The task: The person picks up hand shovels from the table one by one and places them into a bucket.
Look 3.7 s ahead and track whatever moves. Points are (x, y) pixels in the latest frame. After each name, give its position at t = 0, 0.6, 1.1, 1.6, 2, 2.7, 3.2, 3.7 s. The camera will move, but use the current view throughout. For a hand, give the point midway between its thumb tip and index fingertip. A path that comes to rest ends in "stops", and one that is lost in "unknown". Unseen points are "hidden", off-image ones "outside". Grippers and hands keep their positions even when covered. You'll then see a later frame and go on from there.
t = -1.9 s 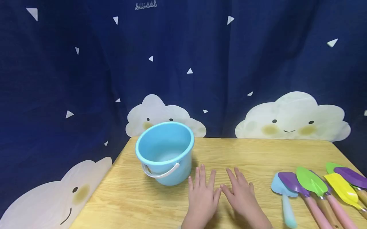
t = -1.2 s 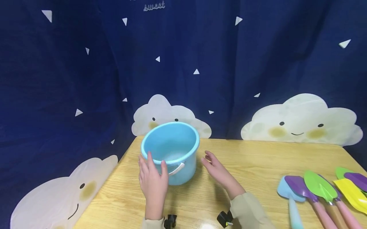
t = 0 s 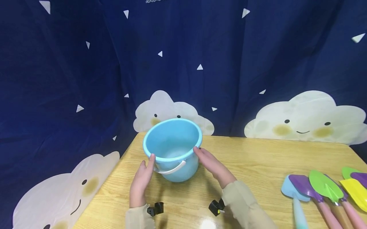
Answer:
light blue bucket with white handle: (173, 150) (173, 150) (174, 150) (183, 150) (194, 150) stops
left hand: (149, 157) (154, 158) (157, 157) (165, 156) (176, 154) (175, 157) stops
right hand: (195, 147) (195, 148) (194, 148) (202, 148) (215, 149) (216, 148) (217, 148) (231, 155)

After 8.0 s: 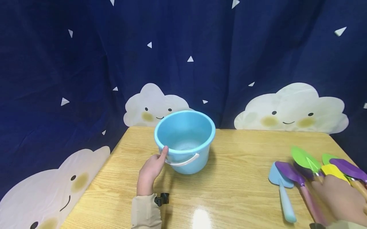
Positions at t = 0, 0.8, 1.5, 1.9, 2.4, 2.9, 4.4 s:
green shovel with wooden handle: (319, 174) (305, 156) (289, 142) (276, 135) (262, 128) (240, 124) (200, 131)
right hand: (319, 186) (308, 168) (298, 157) (285, 148) (272, 139) (254, 133) (214, 133)

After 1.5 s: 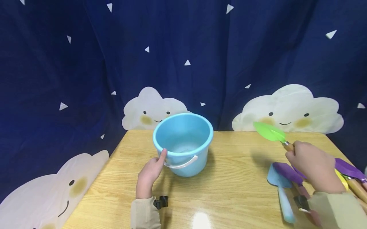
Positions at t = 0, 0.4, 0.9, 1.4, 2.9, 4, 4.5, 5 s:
green shovel with wooden handle: (285, 142) (272, 135) (258, 129) (237, 125) (198, 133) hidden (197, 147) (205, 140)
right hand: (294, 156) (282, 148) (269, 140) (251, 133) (211, 134) (198, 140) (203, 135) (214, 136)

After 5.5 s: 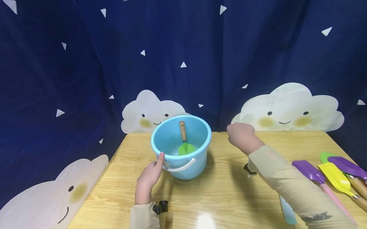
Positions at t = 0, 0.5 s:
right hand: (235, 138) (252, 145)

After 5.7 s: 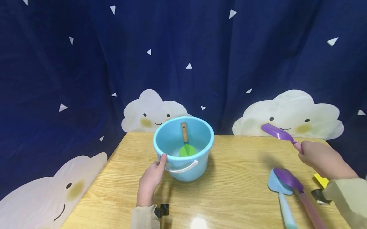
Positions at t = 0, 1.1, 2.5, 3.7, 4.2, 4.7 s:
purple shovel with pink handle: (294, 142) (255, 125) (216, 135) (207, 139) (204, 141) (197, 145)
right hand: (302, 155) (262, 132) (225, 136) (205, 143) (202, 148) unknown

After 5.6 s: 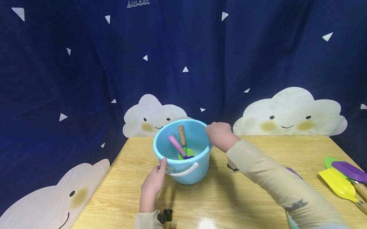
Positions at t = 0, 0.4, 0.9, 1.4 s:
right hand: (215, 137) (229, 142) (241, 145) (249, 147)

